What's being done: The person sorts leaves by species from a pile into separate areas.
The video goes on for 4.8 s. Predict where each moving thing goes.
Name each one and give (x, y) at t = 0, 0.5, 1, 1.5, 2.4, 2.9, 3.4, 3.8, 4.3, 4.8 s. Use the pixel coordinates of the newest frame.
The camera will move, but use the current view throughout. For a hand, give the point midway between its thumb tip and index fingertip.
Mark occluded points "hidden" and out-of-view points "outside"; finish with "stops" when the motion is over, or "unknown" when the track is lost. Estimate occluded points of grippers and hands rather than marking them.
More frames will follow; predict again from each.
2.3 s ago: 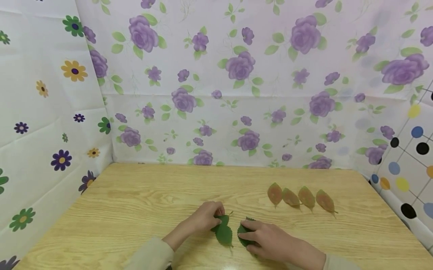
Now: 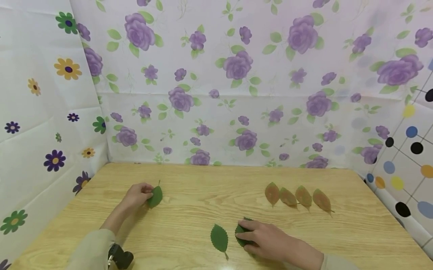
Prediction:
small green leaf: (242, 229) (242, 229) (242, 229) (242, 229) (241, 230) (242, 233) (243, 231) (244, 228) (231, 211) (209, 200)
right hand: (237, 239) (237, 239) (237, 239) (238, 239) (238, 239) (236, 235) (236, 232) (236, 225) (224, 202) (208, 191)

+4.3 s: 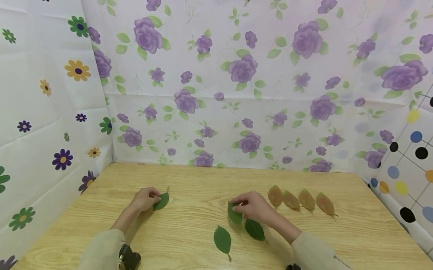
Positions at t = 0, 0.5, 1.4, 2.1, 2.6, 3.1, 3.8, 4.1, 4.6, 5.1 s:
small green leaf: (234, 213) (213, 201) (186, 199) (177, 202) stops
right hand: (228, 204) (211, 192) (187, 194) (180, 198) (179, 198) (179, 197) (173, 189) (174, 183) (218, 197) (243, 221)

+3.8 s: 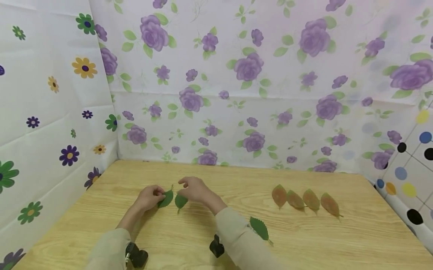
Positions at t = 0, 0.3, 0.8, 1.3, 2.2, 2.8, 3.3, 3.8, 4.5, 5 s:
serrated green leaf: (226, 238) (226, 238) (226, 238) (226, 238) (226, 238) (226, 238) (226, 238) (230, 246) (229, 243) (221, 250)
left hand: (163, 194) (164, 193) (164, 193) (163, 193) (159, 187) (217, 203) (240, 244) (238, 250) (229, 244) (227, 243)
right hand: (177, 186) (178, 181) (222, 195) (247, 219) (253, 228) stops

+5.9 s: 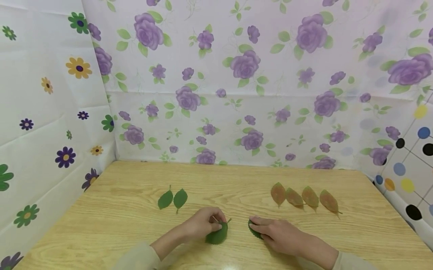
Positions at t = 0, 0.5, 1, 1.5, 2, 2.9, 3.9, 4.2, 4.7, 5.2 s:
serrated green leaf: (217, 235) (221, 233) (211, 212) (201, 203) (198, 201) stops
dark green serrated leaf: (254, 229) (254, 229) (254, 229) (254, 229) (254, 229) (260, 226) (251, 218) (242, 212) (229, 203) (221, 200)
left hand: (221, 223) (221, 220) (209, 202) (198, 194) (195, 192) (194, 194) stops

